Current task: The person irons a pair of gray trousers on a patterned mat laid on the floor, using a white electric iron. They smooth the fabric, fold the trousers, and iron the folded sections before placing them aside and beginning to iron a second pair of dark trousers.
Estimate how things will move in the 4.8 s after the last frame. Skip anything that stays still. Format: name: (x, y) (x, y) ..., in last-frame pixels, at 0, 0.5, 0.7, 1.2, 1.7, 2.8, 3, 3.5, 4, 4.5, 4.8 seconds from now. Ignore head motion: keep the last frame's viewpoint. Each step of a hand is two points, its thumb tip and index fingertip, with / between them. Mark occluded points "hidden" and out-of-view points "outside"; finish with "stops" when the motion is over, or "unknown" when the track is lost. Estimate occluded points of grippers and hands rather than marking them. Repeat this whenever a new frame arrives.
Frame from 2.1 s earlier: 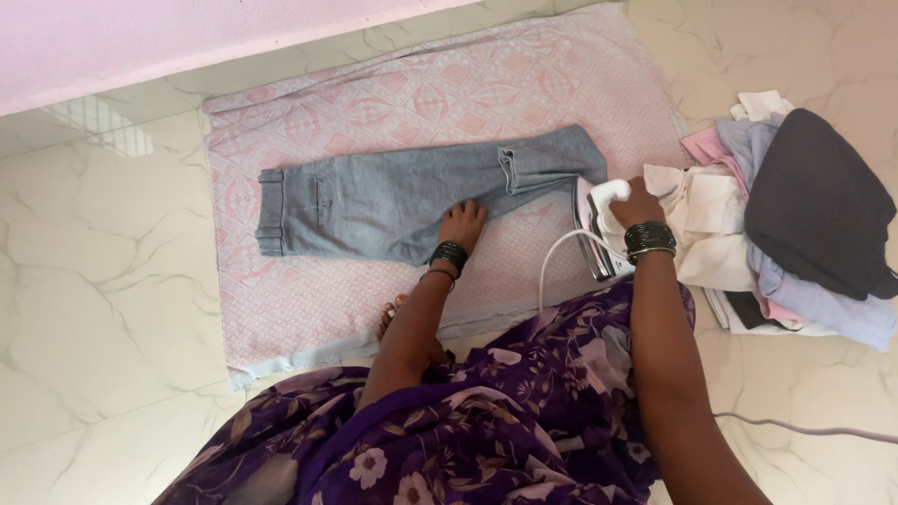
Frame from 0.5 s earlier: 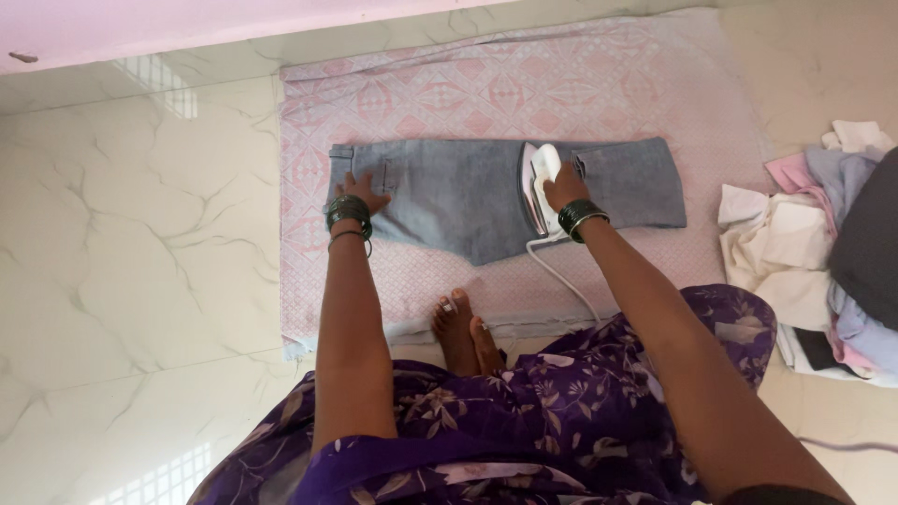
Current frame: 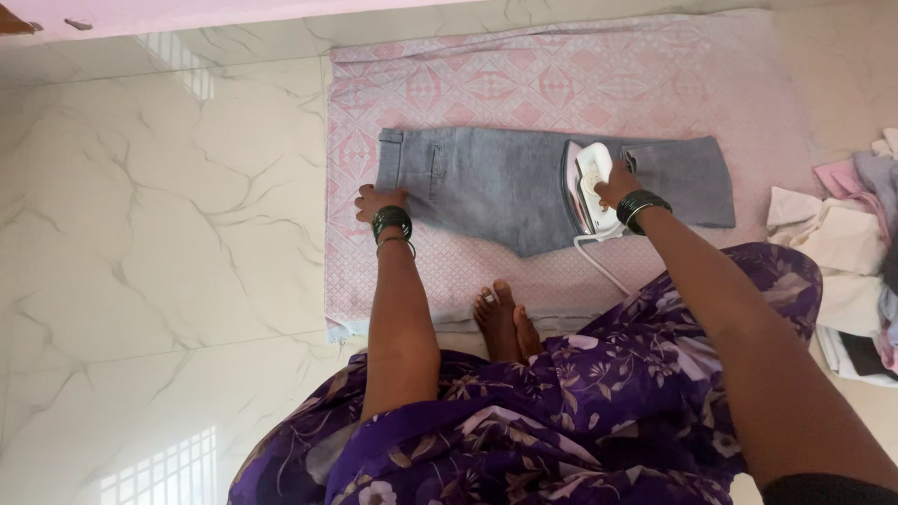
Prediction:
white electric iron: (591, 187) (533, 211) (520, 180) (519, 196) (464, 200) (469, 218) (525, 229) (558, 203) (556, 165) (579, 213) (584, 175)
left hand: (402, 191)/(366, 185) (383, 187)/(374, 187) (377, 189)/(368, 190) (375, 191)/(367, 194) (376, 190)/(367, 193) (373, 185)/(357, 172) (374, 187)/(359, 171) (525, 189)/(517, 167) (525, 197)/(519, 172) stops
right hand: (595, 184)/(611, 169) (537, 204)/(552, 189) (524, 176)/(540, 162) (527, 196)/(530, 175) (473, 196)/(465, 169) (479, 215)/(464, 186) (531, 225)/(531, 197) (556, 183)/(574, 179) (554, 147)/(575, 139) (581, 194)/(603, 188) (586, 154)/(607, 151)

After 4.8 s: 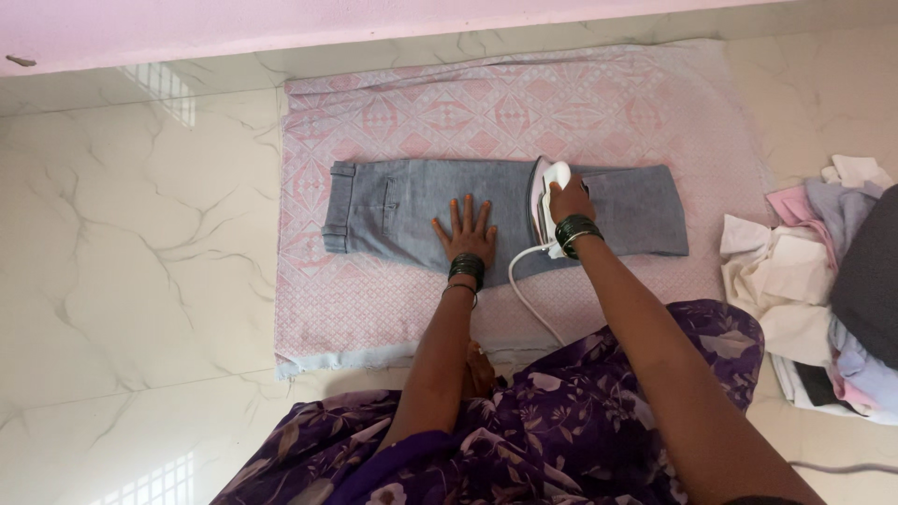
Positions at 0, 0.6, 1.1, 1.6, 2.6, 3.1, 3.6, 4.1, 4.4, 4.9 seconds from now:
gray trousers: (505, 210) (500, 216) (504, 212) (503, 218) (502, 211) (482, 223) (488, 227) (469, 224) (501, 228) (493, 194)
white electric iron: (551, 203) (535, 226) (532, 197) (508, 216) (560, 276) (700, 237) (734, 256) (715, 251) stops
left hand: (493, 228)/(486, 201) (495, 227)/(487, 201) (496, 228)/(486, 202) (459, 204)/(447, 181) (459, 219)/(441, 192) (565, 236)/(555, 220) (593, 213)/(585, 208) (430, 219)/(422, 182) (544, 182)/(548, 135) (427, 145)/(440, 87)
right hand: (552, 183)/(573, 179) (536, 208)/(549, 195) (530, 182)/(548, 168) (507, 204)/(520, 191) (559, 263)/(564, 249) (707, 223)/(708, 230) (742, 236)/(743, 243) (717, 227)/(718, 236) stops

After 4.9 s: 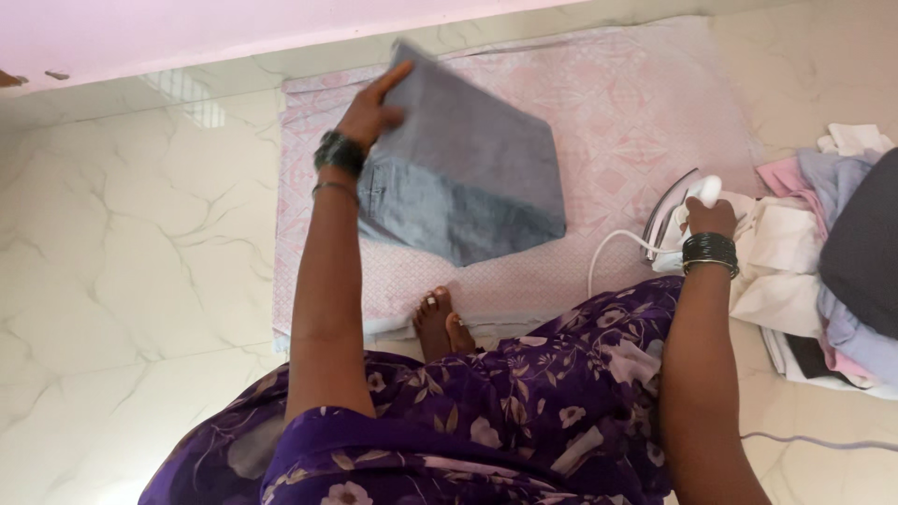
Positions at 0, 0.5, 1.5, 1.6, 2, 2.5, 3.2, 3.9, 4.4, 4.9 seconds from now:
gray trousers: (460, 168) (432, 201) (417, 193) (418, 196) (420, 204) (421, 200) (470, 200) (462, 205) (452, 203) (452, 205)
white electric iron: (681, 220) (616, 209) (608, 200) (608, 200) (608, 200) (608, 200) (605, 204) (611, 200) (581, 198) (551, 187)
left hand: (396, 123)/(406, 70) (335, 202)/(339, 165) (316, 194)/(311, 166) (321, 205)/(314, 176) (322, 209)/(302, 188) (334, 202)/(325, 206) (370, 200)/(352, 198) (534, 251)/(535, 217) (533, 246)/(543, 235) (555, 261)/(559, 241)
right hand: (689, 197)/(694, 207) (622, 189)/(633, 197) (518, 245)/(514, 213) (521, 235)/(512, 216) (520, 240)/(528, 227) (524, 211)/(514, 183) (613, 198)/(628, 195) (623, 193)/(629, 203) (585, 191)/(594, 195) (553, 179)/(572, 177)

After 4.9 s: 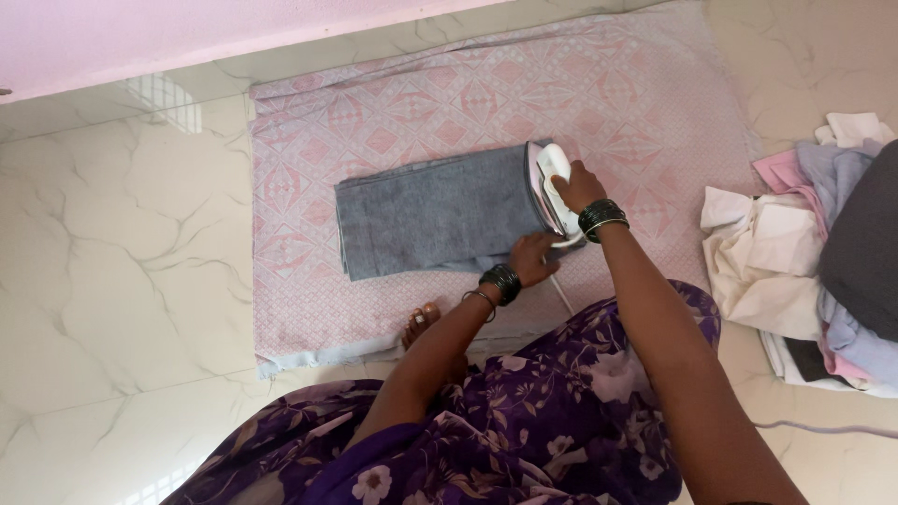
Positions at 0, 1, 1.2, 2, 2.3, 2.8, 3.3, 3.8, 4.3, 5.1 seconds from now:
gray trousers: (449, 210) (457, 210) (462, 205) (458, 212) (458, 209) (461, 208) (461, 211) (458, 206) (455, 202) (463, 197)
white electric iron: (553, 191) (552, 201) (547, 203) (520, 204) (515, 226) (564, 196) (555, 191) (511, 202) (482, 205) (441, 194)
left hand: (559, 266)/(562, 244) (473, 248)/(487, 236) (394, 227)/(389, 208) (392, 244)/(361, 200) (392, 244)/(361, 200) (393, 245)/(362, 200) (392, 245)/(363, 200) (393, 242)/(361, 197) (390, 238)/(359, 194) (360, 208)/(355, 182)
right hand: (554, 178)/(573, 174) (545, 176)/(570, 170) (537, 177)/(562, 175) (516, 177)/(541, 167) (511, 208)/(525, 191) (565, 188)/(585, 178) (555, 178)/(577, 166) (508, 188)/(532, 178) (483, 197)/(501, 184) (448, 184)/(471, 175)

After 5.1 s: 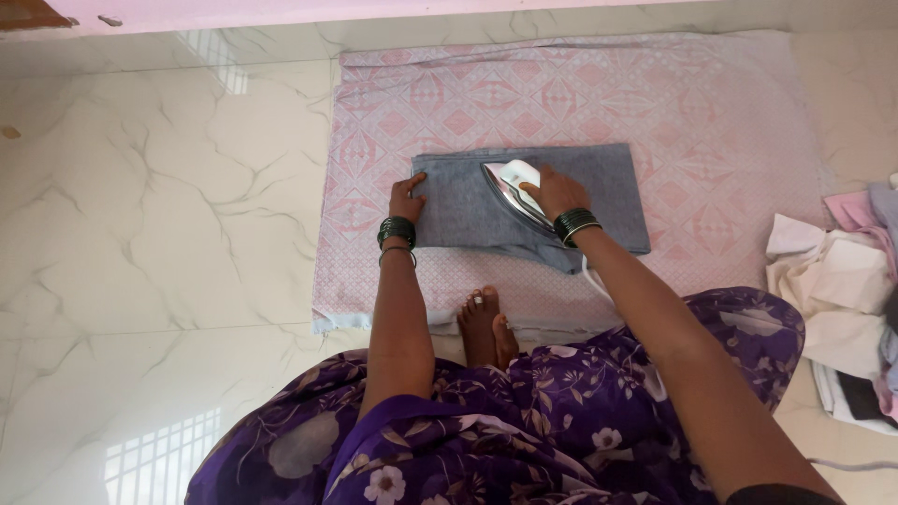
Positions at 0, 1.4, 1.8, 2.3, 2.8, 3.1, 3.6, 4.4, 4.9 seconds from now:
white electric iron: (522, 195) (462, 219) (490, 224) (595, 222) (589, 222) (631, 216) (577, 211) (624, 216) (628, 193)
left hand: (424, 198)/(423, 172) (420, 192)/(424, 166) (427, 197)/(420, 167) (429, 192)/(419, 167) (511, 203)/(495, 174) (512, 205)/(495, 175) (548, 228)/(532, 190) stops
right hand: (521, 186)/(544, 180) (473, 209)/(491, 195) (507, 218)/(517, 201) (601, 214)/(614, 200) (590, 219)/(605, 198) (628, 206)/(645, 200) (577, 198)/(590, 200) (622, 196)/(640, 202) (627, 175)/(647, 181)

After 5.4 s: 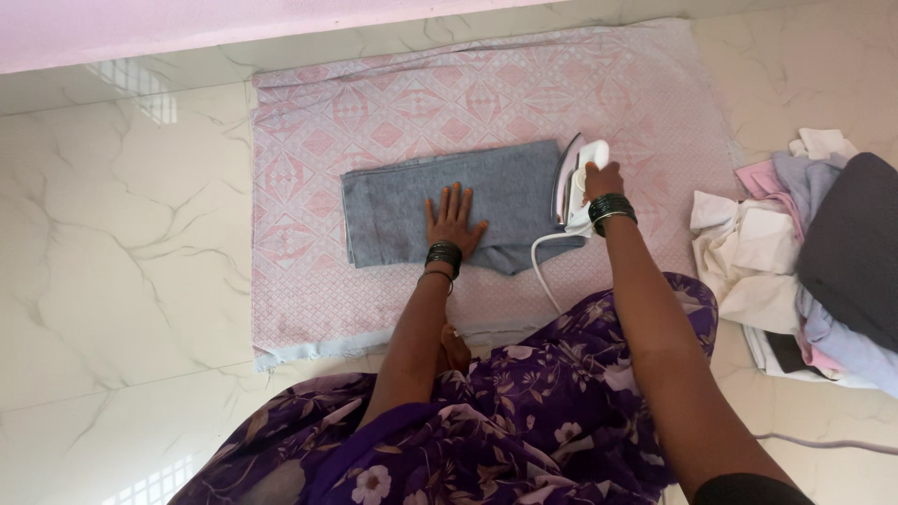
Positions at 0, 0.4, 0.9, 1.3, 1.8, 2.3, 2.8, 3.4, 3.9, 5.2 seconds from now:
gray trousers: (457, 206) (453, 207) (458, 208) (457, 180) (460, 168) (460, 168) (459, 175) stops
white electric iron: (582, 182) (632, 202) (637, 196) (637, 196) (637, 196) (637, 196) (637, 196) (637, 196) (604, 174) (525, 175)
left hand: (484, 221)/(468, 188) (415, 197)/(396, 171) (359, 190)/(334, 186) (350, 169)/(342, 158) (356, 210)/(351, 184) (378, 204)/(351, 200) (358, 179)/(338, 175) (366, 188)/(340, 192) (383, 188)/(370, 162) (457, 206)/(446, 178)
right hand: (588, 163)/(604, 172) (644, 177)/(675, 178) (547, 176)/(564, 169) (557, 146)/(558, 136) (586, 174)/(573, 169) (556, 183)/(568, 190) (566, 187)/(577, 184) (608, 169)/(637, 152) (610, 168)/(630, 160) (529, 162)/(545, 146)

